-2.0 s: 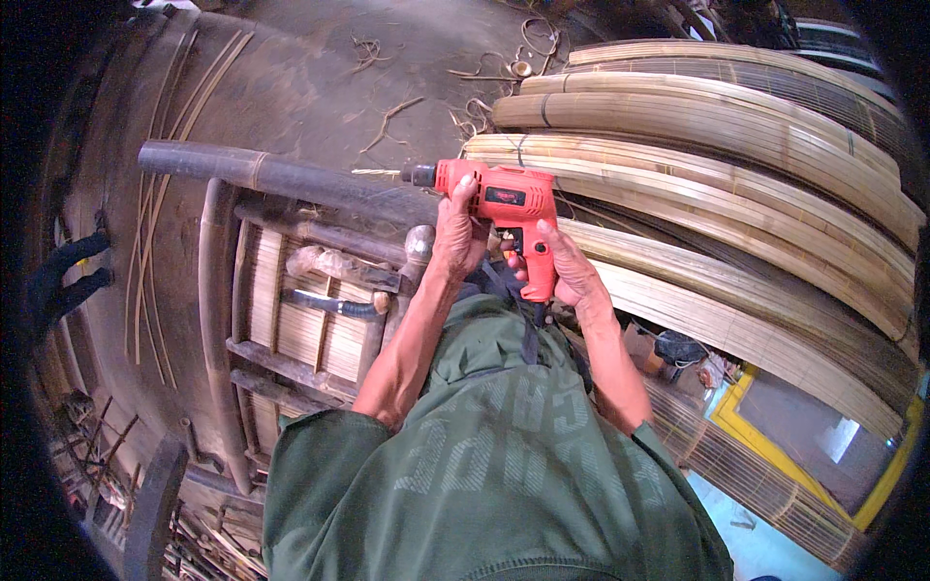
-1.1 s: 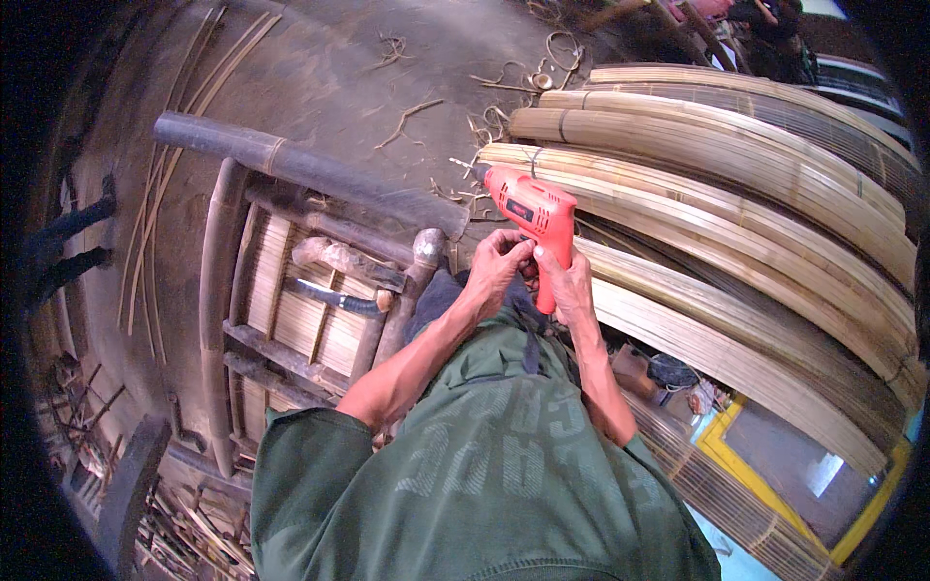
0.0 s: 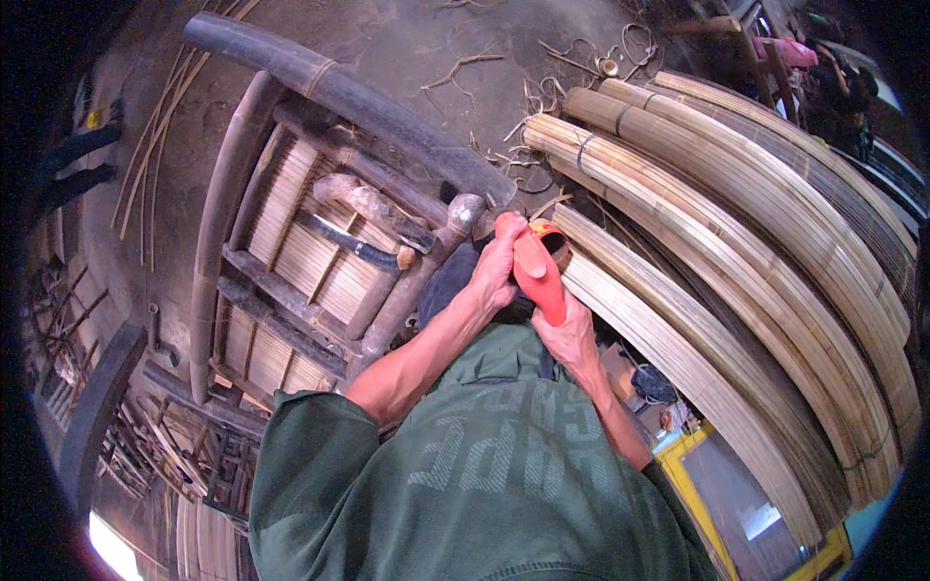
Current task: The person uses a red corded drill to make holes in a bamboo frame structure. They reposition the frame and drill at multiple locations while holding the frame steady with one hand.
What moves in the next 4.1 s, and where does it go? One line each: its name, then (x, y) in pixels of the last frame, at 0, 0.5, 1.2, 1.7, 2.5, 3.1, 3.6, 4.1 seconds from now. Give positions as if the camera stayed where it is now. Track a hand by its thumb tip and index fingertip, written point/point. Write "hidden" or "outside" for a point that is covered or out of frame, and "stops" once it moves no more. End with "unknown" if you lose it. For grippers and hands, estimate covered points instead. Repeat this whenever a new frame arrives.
red corded drill: (533, 264) (535, 263) (530, 261) (529, 262) (546, 252) (591, 218) (584, 228) (530, 273)
left hand: (521, 218)/(531, 226) (524, 217)/(534, 226) (518, 214)/(528, 223) (516, 214)/(527, 224) (506, 216)/(532, 233) (565, 244)/(570, 241) (532, 225)/(554, 239) (522, 221)/(525, 231)
right hand: (538, 309)/(547, 285) (537, 306)/(549, 287) (535, 303)/(542, 283) (532, 303)/(540, 282) (550, 304)/(553, 288) (591, 268)/(578, 245) (574, 285)/(570, 269) (535, 319)/(542, 283)

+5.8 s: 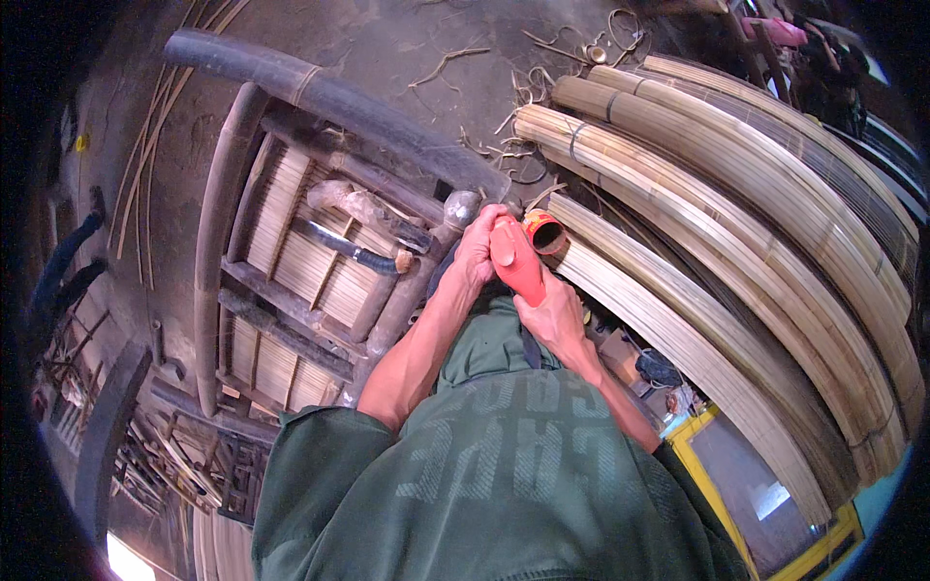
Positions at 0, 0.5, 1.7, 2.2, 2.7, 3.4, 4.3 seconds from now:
red corded drill: (514, 257) (515, 248) (503, 234) (588, 235) (633, 227) (627, 211) (626, 213)
left hand: (499, 206)/(507, 218) (501, 197)/(504, 208) (486, 190)/(496, 198) (529, 184)/(555, 184) (622, 203)/(614, 184) (620, 192)/(606, 172) (619, 196)/(607, 179)
right hand: (521, 295)/(530, 257) (520, 287)/(528, 259) (522, 275)/(521, 229) (595, 284)/(587, 273) (634, 280)/(655, 242) (624, 255)/(639, 227) (619, 258)/(635, 233)

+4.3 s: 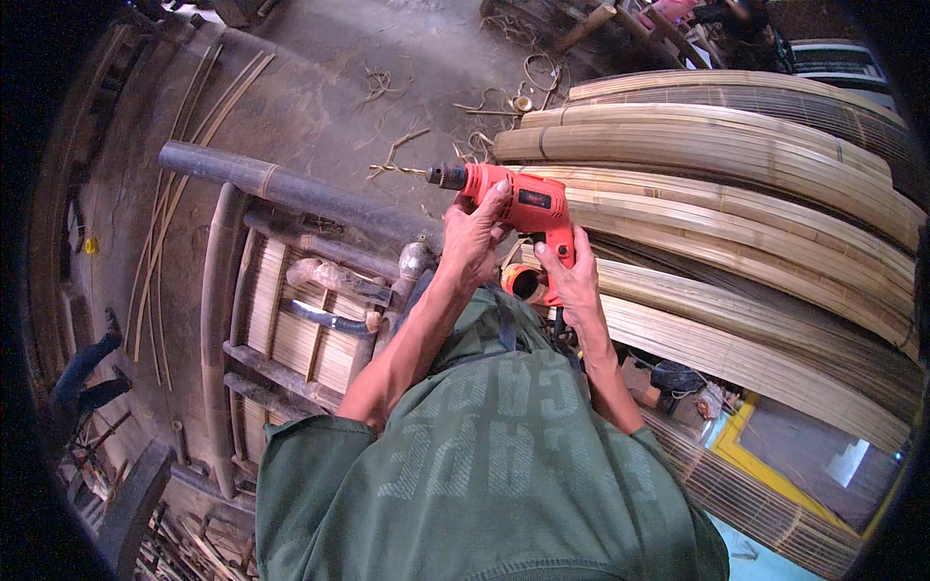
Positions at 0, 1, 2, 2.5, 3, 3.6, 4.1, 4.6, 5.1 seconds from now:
red corded drill: (527, 203) (523, 208) (504, 217) (502, 220) (537, 186) (594, 162) (602, 129) (564, 82) (400, 62)
left hand: (501, 185)/(497, 180) (494, 184)/(491, 182) (455, 181)/(485, 182) (453, 191)/(494, 195) (465, 217)/(457, 216) (423, 254)/(411, 236) (356, 167)/(357, 173) (397, 17)/(396, 18) (453, 76)/(450, 80)
right hand: (539, 247)/(556, 224) (532, 243)/(554, 224) (511, 267)/(514, 259) (513, 260)/(509, 248) (551, 228)/(544, 215) (601, 201)/(597, 188) (584, 150)/(596, 153) (527, 63)/(546, 84) (377, 22)/(378, 57)

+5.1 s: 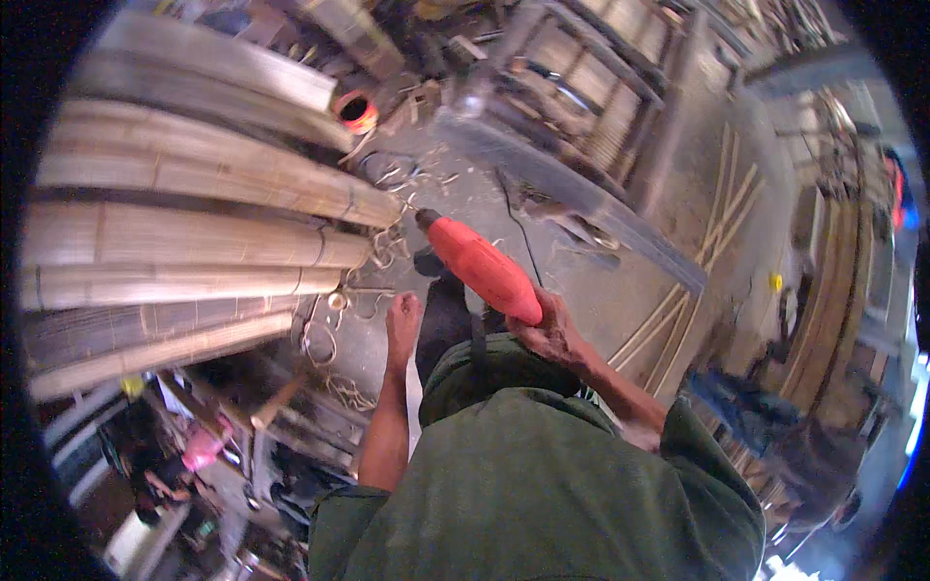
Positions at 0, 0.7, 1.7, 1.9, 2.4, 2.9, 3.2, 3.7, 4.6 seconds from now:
red corded drill: (482, 267) (662, 322) (698, 256) (701, 252) (701, 249) (699, 239) (694, 239) (686, 252) (686, 250)
left hand: (414, 298)/(417, 297) (664, 285)/(662, 303) (677, 222)/(686, 240) (679, 218)/(688, 237) (677, 216)/(688, 235) (669, 213)/(683, 231) (666, 212)/(680, 230) (657, 221)/(669, 234) (661, 219)/(670, 236)
right hand: (508, 319)/(505, 278) (655, 365)/(660, 347) (712, 288)/(711, 285) (715, 285)/(715, 284) (716, 280)/(717, 278) (721, 262)/(718, 262) (718, 260)/(714, 259) (703, 273)/(696, 261) (699, 271)/(694, 268)

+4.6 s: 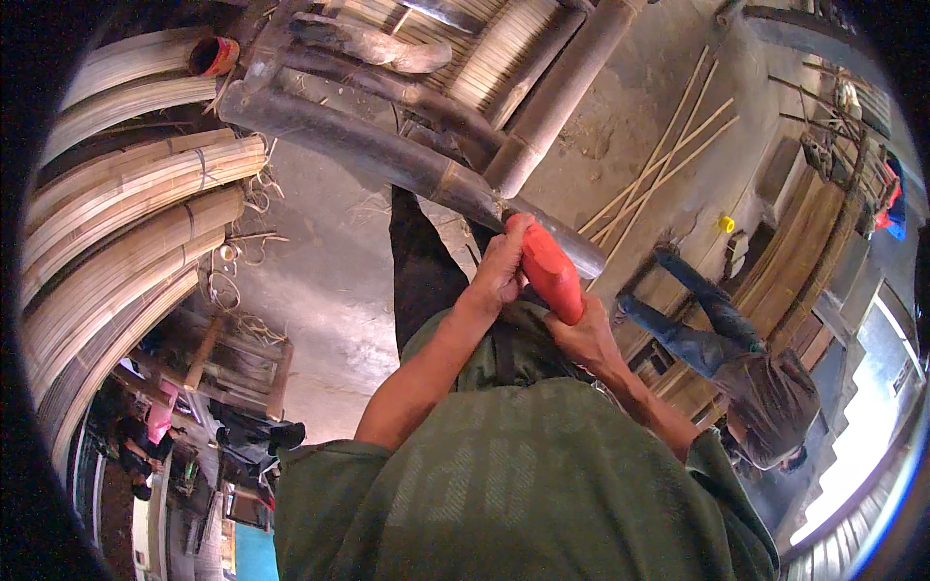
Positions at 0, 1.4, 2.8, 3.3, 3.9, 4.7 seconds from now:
red corded drill: (549, 269) (536, 254) (543, 256) (549, 264) (550, 266) (557, 265)
right hand: (550, 318)/(552, 301) (537, 301)/(543, 282) (558, 305)/(555, 272) (554, 312)/(558, 293) (553, 315)/(554, 288) (557, 320)/(561, 312)

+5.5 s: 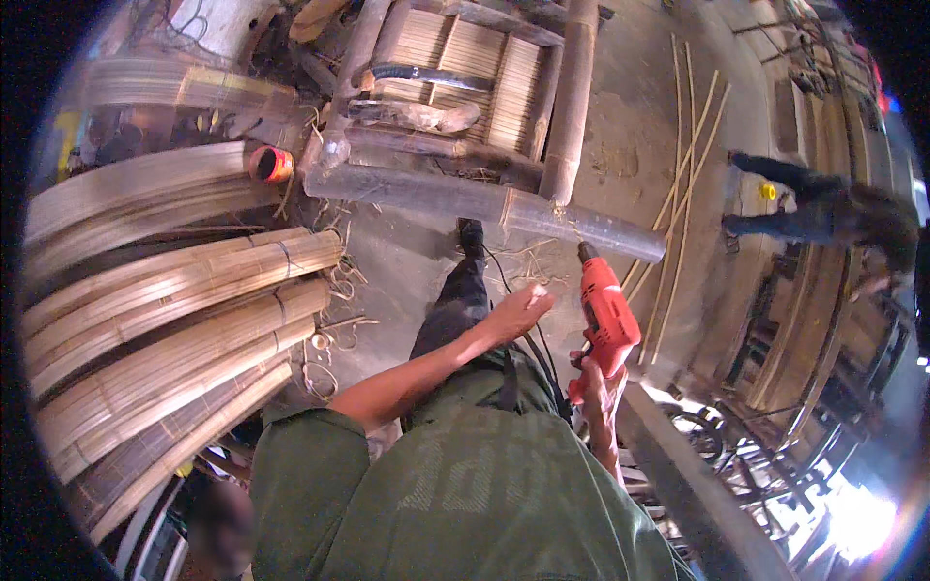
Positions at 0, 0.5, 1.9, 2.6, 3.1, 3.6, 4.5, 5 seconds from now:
red corded drill: (607, 315) (567, 380) (555, 299) (549, 298) (553, 293) (557, 296) (565, 277) (544, 312)
left hand: (552, 303)/(542, 310) (431, 395)/(427, 391) (602, 201)/(587, 180) (604, 202)/(594, 167) (604, 205)/(589, 171) stops
right hand: (589, 358)/(588, 344) (539, 406)/(540, 394) (529, 315)/(536, 305) (521, 317)/(531, 304) (529, 311)/(538, 297) (530, 316)/(542, 303) (533, 296)/(540, 287) (513, 328)/(524, 317)

